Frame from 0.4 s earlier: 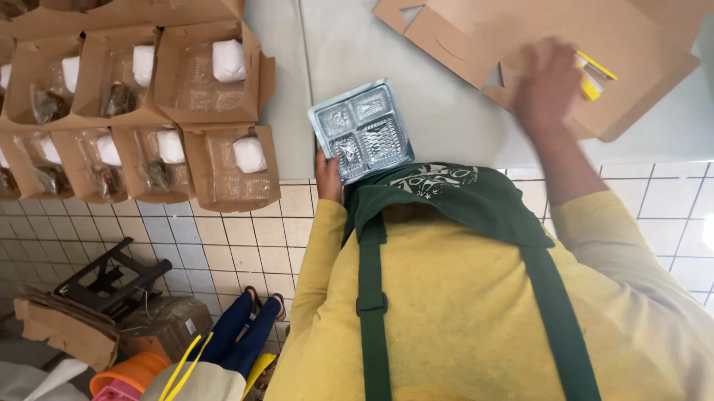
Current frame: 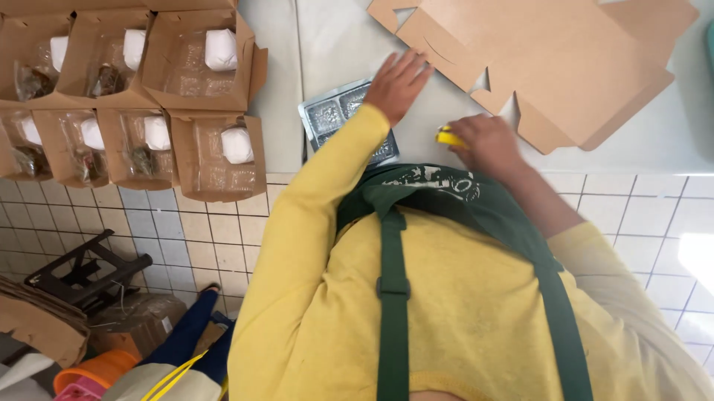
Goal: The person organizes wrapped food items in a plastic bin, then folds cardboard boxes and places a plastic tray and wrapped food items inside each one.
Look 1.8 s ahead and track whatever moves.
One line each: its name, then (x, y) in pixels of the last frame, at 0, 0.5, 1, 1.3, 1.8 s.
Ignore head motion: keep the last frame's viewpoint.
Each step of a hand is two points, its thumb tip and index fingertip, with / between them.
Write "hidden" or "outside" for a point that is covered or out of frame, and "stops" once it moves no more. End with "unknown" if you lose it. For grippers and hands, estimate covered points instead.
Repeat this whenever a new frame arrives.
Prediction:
flat brown cardboard box blank: (535, 61) (523, 13) outside outside (392, 107)
left hand: (416, 84)/(429, 65) (451, 45)/(450, 47) outside (381, 65)/(321, 7) (316, 132)/(312, 132)
right hand: (452, 151)/(451, 127) (472, 65)/(477, 45) outside (621, 5)/outside (438, 89)/(435, 92)

